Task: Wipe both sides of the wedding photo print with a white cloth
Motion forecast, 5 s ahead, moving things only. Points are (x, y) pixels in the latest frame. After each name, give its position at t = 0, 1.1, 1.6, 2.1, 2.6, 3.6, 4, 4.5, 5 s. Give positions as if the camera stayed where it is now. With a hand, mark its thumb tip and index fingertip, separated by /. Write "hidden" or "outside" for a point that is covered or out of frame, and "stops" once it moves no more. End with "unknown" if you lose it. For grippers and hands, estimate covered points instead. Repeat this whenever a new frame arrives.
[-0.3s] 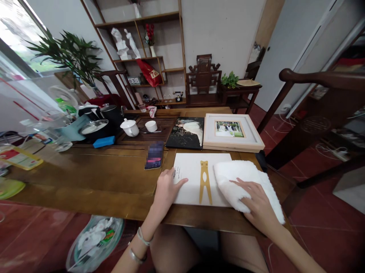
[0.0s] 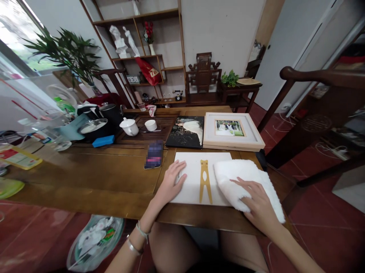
white fluffy cloth: (248, 187) (234, 168) (234, 172) (243, 201) (236, 181) (233, 184) (229, 191) (217, 168) (210, 171)
right hand: (247, 200)/(240, 205) (233, 187)/(222, 183) (234, 191)/(222, 187) (241, 223)/(225, 217) (237, 200)/(222, 195) (225, 196)/(215, 190) (216, 213)/(209, 207) (203, 183)/(196, 176) (196, 185)/(190, 177)

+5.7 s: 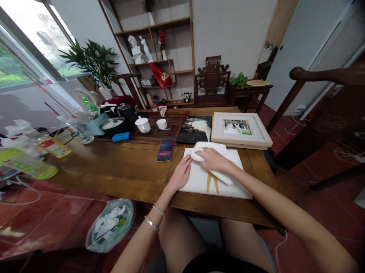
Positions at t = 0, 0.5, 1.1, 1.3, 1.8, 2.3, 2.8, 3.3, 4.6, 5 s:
white fluffy cloth: (212, 159) (230, 159) (230, 173) (225, 161) (222, 168) (221, 192) (218, 186) (218, 169) (224, 161) (219, 180)
right hand: (202, 162)/(197, 160) (219, 160)/(212, 156) (222, 182)/(214, 175) (215, 173)/(207, 164) (218, 182)/(207, 174) (209, 216)/(201, 205) (203, 206)/(196, 196) (207, 187)/(200, 178) (214, 176)/(208, 166) (210, 201)/(202, 191)

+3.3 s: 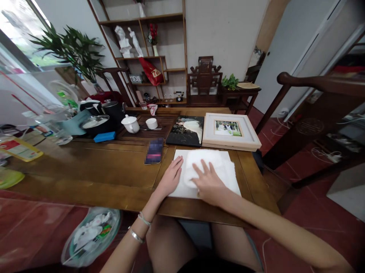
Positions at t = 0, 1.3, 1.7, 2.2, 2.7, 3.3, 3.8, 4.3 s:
white fluffy cloth: (209, 172) (215, 164) (210, 185) (207, 182) (207, 170) (205, 186) (198, 160) (220, 160)
right hand: (198, 192)/(190, 183) (205, 180)/(198, 170) (201, 208)/(193, 197) (198, 204)/(192, 195) (199, 190)/(191, 182) (190, 207)/(187, 196) (189, 160)/(183, 155) (211, 165)/(204, 159)

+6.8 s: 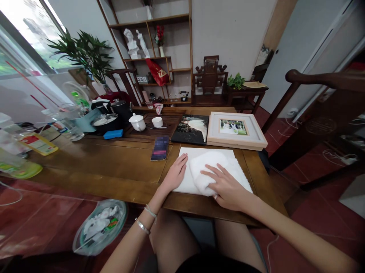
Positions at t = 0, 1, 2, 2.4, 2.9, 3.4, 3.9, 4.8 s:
white fluffy cloth: (218, 174) (217, 161) (218, 183) (207, 161) (204, 161) (223, 161) (218, 158) (237, 186)
right hand: (216, 194)/(206, 191) (207, 174)/(200, 167) (202, 202)/(198, 193) (195, 176)/(192, 167) (194, 169)/(190, 164) (210, 158)/(207, 156) (204, 155)/(202, 154) (235, 200)/(226, 194)

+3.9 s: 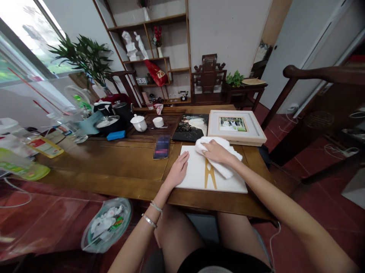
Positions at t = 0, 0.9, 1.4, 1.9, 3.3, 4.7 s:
white fluffy cloth: (218, 154) (237, 180) (239, 179) (237, 155) (221, 170) (214, 180)
right hand: (204, 152)/(202, 151) (236, 193)/(227, 188) (245, 200)/(225, 193) (235, 165)/(225, 160) (217, 186)/(205, 181) (199, 198)/(194, 191)

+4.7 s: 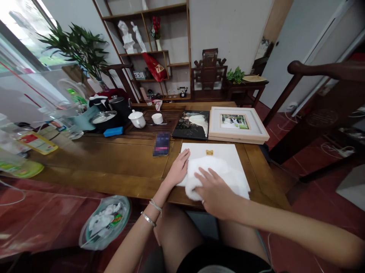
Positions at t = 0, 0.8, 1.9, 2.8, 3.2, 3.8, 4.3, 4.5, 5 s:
white fluffy cloth: (216, 179) (221, 155) (201, 151) (242, 167) (248, 181) (225, 164) (223, 154) (224, 163) (222, 154)
right hand: (201, 197)/(195, 190) (207, 164)/(203, 161) (193, 149)/(190, 150) (237, 172)/(227, 169) (242, 185)/(231, 184) (217, 179)/(207, 175) (214, 163)/(206, 158) (213, 179)/(206, 174) (210, 164)/(203, 159)

